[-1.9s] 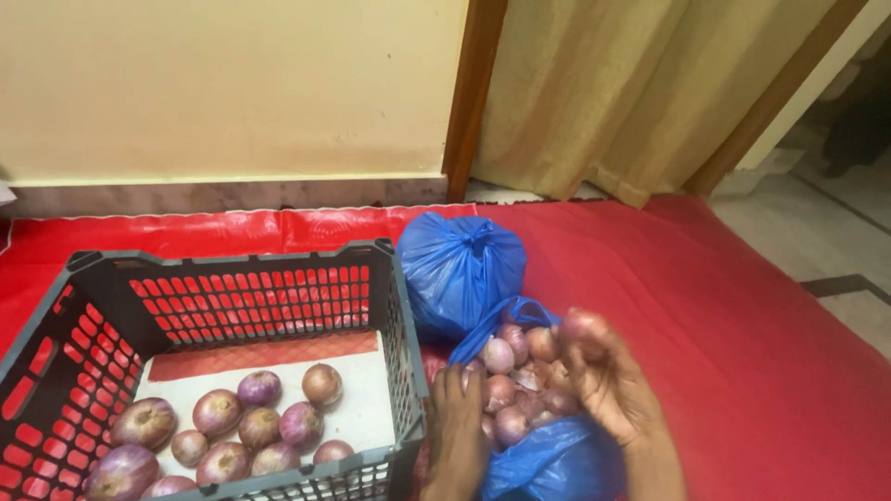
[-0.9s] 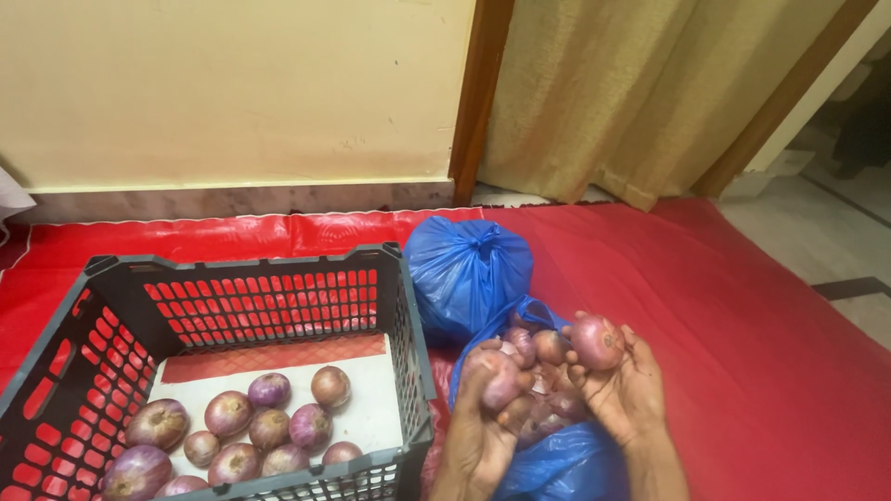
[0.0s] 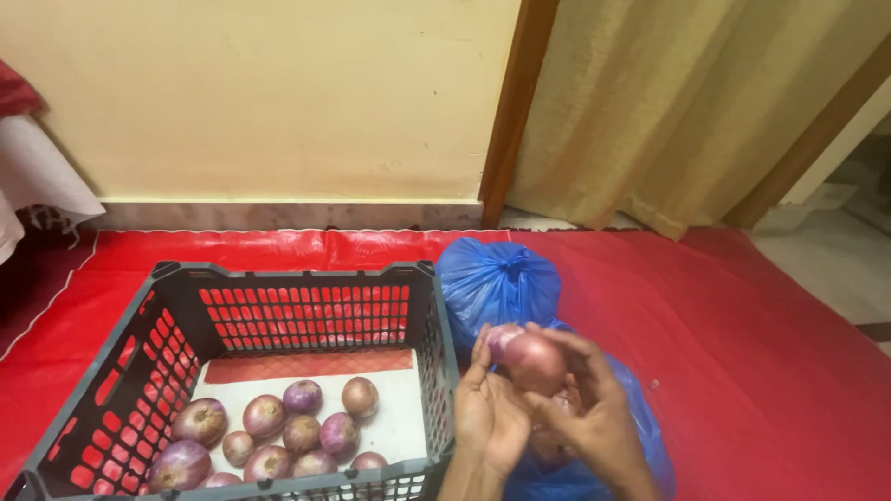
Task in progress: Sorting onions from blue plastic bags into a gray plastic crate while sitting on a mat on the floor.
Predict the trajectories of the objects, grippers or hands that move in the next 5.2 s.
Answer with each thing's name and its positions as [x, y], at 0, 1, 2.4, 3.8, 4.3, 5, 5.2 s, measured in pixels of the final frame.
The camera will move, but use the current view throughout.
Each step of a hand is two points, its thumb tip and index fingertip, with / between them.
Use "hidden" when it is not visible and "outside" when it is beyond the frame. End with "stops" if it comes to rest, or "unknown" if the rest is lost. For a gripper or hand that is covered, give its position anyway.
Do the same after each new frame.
large reddish onion: [533, 362] [220, 427] stops
purple onion: [504, 342] [250, 388] [226, 375] stops
pale pink onion: hidden hidden [546, 376] [535, 416] [526, 456] [530, 468] [529, 471]
pinkish red onion: hidden hidden hidden hidden [548, 369] [590, 358] [585, 364]
left hand: [478, 345]/[500, 325] [274, 351]/[268, 343] [556, 416]/[519, 358] [503, 392]/[533, 380] [516, 416]/[528, 413] [520, 429]/[532, 430] [518, 430]/[532, 426]
right hand: [533, 399]/[551, 325] [615, 364]/[596, 359] [560, 384]/[548, 352] [535, 375]/[529, 350] [548, 372]/[550, 344] [603, 335]/[567, 361] [585, 353]/[564, 346]

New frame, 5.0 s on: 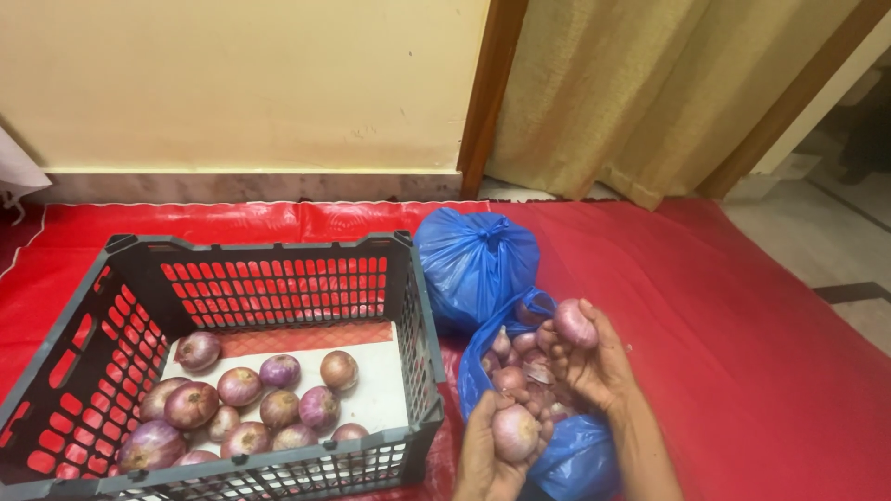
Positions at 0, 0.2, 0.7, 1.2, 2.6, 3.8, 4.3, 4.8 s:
pale pink onion: [515, 433] [515, 435] [526, 416] [528, 392] [253, 359] stops
pinkish red onion: [575, 323] [569, 330] [549, 330] [530, 336] [253, 329] stops
left hand: [505, 395]/[517, 396] [503, 396]/[517, 392] [524, 361]/[523, 351] [524, 337]/[525, 326] [231, 305]/[231, 293] [527, 438]/[500, 389] [561, 381]/[516, 327] [550, 357]/[530, 322]
right hand: [586, 300]/[551, 327] [569, 319]/[547, 314] [563, 321]/[546, 322] [577, 327]/[544, 326] [506, 395]/[500, 371] [553, 337]/[533, 332] [564, 318]/[538, 357] [565, 320]/[556, 338]

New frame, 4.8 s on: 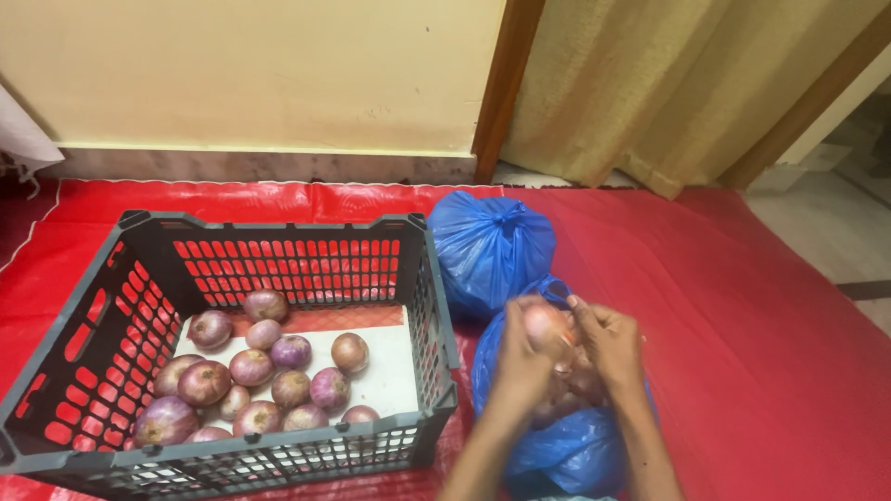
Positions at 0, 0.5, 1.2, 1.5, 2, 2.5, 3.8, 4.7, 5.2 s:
pink and tan onion: [546, 327] [269, 281] [246, 320] [254, 331] stops
light pink onion: hidden hidden hidden [518, 324] [524, 319] [546, 314] [507, 319] [503, 317] [522, 333]
small pink onion: hidden [532, 401] [532, 401] [532, 401] [532, 401] [532, 401] [535, 398] [603, 346] [589, 311]
left hand: [560, 339]/[540, 303] [297, 288]/[266, 267] [258, 324]/[248, 299] [247, 332]/[248, 295] [380, 287]/[384, 262] [527, 349]/[520, 284] [517, 351]/[504, 284] [516, 346]/[497, 292] [539, 369]/[523, 313]
right hand: [576, 303]/[565, 321] [546, 339]/[533, 332] [503, 329]/[512, 314] [502, 330]/[510, 317] [528, 308]/[518, 328] [552, 295]/[537, 302] [531, 400]/[519, 381] [610, 312]/[598, 324] [579, 328]/[613, 274]

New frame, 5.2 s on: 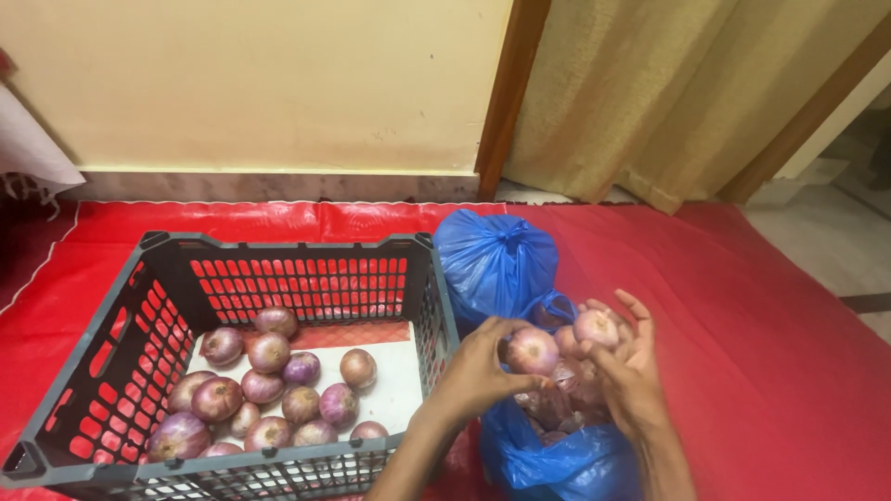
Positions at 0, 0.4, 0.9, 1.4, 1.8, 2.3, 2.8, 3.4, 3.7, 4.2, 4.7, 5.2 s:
light pink onion: [530, 352] [547, 370] [543, 366] [325, 295] [288, 361] [339, 364] stops
small pink onion: [596, 330] [559, 333] [525, 328] [300, 279] [269, 326] [404, 355] stops
dark red onion: hidden hidden hidden hidden hidden hidden hidden [581, 360] [573, 364] [570, 347] [575, 348] [542, 384]
left hand: [548, 387]/[531, 332] [553, 410]/[555, 346] [547, 407]/[546, 341] [332, 308]/[314, 265] [289, 385]/[295, 339] [286, 341]/[301, 306] [374, 321]/[385, 293] [536, 434]/[501, 384] [528, 456]/[478, 389] [517, 468]/[482, 401] [531, 447]/[502, 386] [546, 387]/[534, 357]
right hand: [587, 347]/[619, 293] [555, 357]/[575, 302] [547, 365]/[541, 317] [540, 375]/[532, 355] [514, 385]/[504, 345] [497, 390]/[490, 352] [518, 381]/[516, 339] [584, 334]/[563, 342] [587, 338]/[565, 338] [579, 336]/[560, 334] [593, 338]/[576, 318] [581, 361]/[564, 344]

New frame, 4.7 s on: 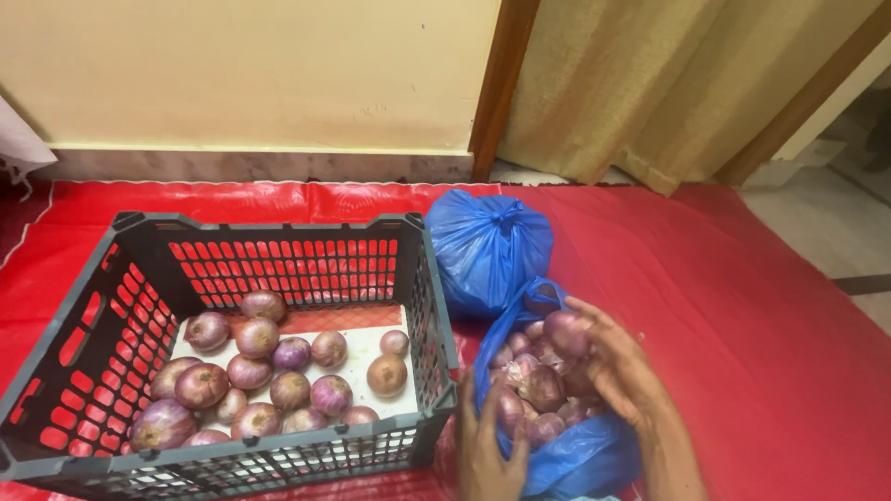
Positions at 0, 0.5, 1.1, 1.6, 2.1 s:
dark red onion: [567, 333] [533, 369] [381, 290] [268, 367] [264, 368]
left hand: [521, 433]/[492, 372] [537, 372]/[525, 341] [408, 307]/[383, 262] [266, 354]/[278, 318] [264, 341]/[267, 320]
right hand: [586, 322]/[568, 301] [573, 345]/[556, 329] [578, 363]/[576, 326] [581, 362]/[606, 312] [537, 319]/[525, 290]

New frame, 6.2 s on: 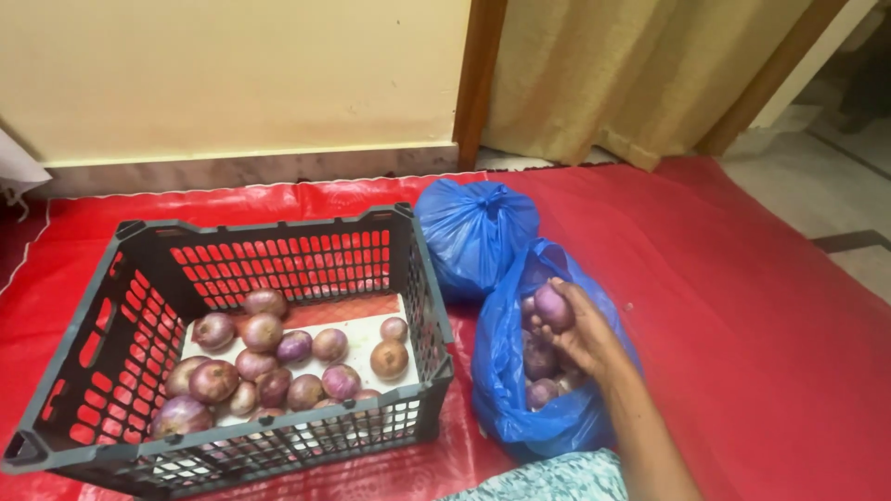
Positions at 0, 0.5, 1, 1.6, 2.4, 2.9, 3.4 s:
oval purple onion: [553, 306] [561, 301] [565, 297] [546, 310] [525, 314] [510, 311] [556, 291]
right hand: [559, 283]/[546, 281] [568, 274]/[555, 280] [575, 273]/[554, 285] [558, 288]/[548, 283] [546, 312]/[543, 301] [561, 329]/[552, 319] [549, 309]/[567, 262]

